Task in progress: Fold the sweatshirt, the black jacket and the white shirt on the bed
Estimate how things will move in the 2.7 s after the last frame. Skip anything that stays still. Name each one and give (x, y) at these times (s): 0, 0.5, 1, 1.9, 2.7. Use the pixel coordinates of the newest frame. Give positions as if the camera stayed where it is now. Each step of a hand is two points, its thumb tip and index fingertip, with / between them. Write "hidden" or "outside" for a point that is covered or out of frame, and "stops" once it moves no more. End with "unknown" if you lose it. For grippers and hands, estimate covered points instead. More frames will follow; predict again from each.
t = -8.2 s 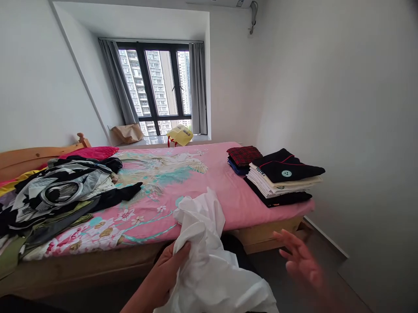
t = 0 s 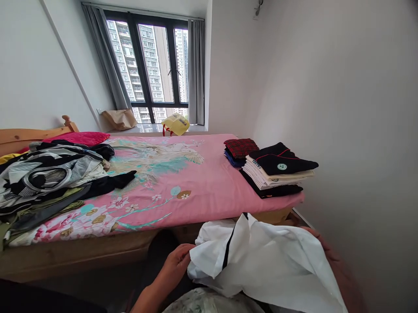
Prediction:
white shirt with black trim: (261, 261) (266, 234) (181, 227) (211, 240) (210, 238)
left hand: (196, 252)/(200, 253) (177, 192)/(176, 191) (157, 165)/(154, 183) (157, 203)/(181, 198) (181, 229)/(180, 225)

